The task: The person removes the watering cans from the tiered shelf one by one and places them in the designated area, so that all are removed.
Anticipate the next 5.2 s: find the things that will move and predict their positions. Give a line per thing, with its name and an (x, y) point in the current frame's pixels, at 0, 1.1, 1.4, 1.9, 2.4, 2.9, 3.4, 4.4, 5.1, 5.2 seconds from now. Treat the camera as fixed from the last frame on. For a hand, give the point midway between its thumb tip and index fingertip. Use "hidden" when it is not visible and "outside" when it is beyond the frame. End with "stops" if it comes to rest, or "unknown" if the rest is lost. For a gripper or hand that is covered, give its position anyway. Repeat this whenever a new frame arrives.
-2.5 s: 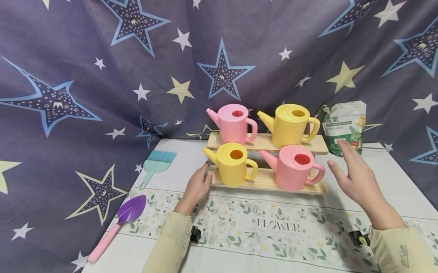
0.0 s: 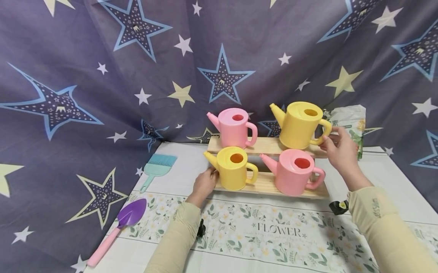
yellow watering can: (300, 126) (348, 128) (359, 131) (362, 141) (353, 149) (341, 155) (335, 160) stops
right hand: (321, 132) (372, 140) (386, 144) (386, 154) (375, 162) (359, 167) (352, 170) (358, 159) (299, 138) (291, 137)

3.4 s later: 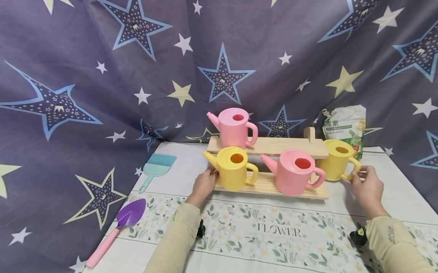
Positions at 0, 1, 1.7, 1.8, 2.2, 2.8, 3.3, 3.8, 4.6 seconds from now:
light pink watering can: (233, 128) (233, 128) (233, 128) (233, 128) (233, 128) (233, 128) (233, 128) (235, 128) (250, 118)
right hand: (352, 170) (359, 159) (300, 139) (292, 138) (270, 135) (254, 132) (251, 130) (251, 133) (269, 126)

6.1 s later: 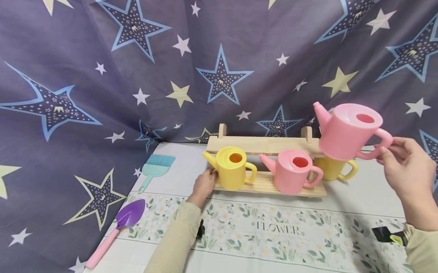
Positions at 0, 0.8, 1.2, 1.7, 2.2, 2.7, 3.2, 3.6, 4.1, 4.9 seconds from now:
light pink watering can: (349, 133) (390, 148) (390, 161) (382, 169) stops
right hand: (380, 143) (416, 161) (414, 174) (407, 183) (405, 188) (401, 173) (348, 171) (325, 175) (315, 175) (312, 176)

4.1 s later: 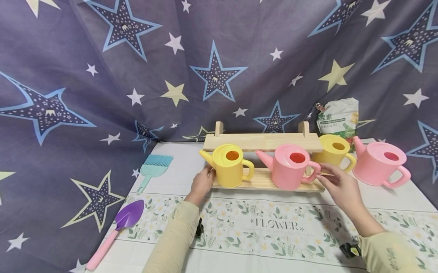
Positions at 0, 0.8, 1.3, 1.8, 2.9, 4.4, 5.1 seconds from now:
coral pink watering can: (289, 167) (289, 167) (295, 168) (305, 169) (344, 177) (350, 192) (349, 193)
right hand: (313, 170) (310, 171) (316, 173) (329, 176) (373, 189) (374, 211) (373, 188)

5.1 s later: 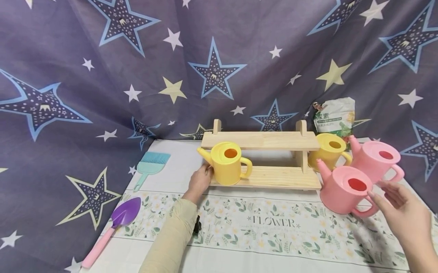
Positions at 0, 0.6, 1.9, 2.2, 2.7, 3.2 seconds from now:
yellow watering can: (227, 163) (227, 163) (227, 163) (227, 163) (234, 165) (249, 165)
right hand: (368, 186) (311, 175) unknown

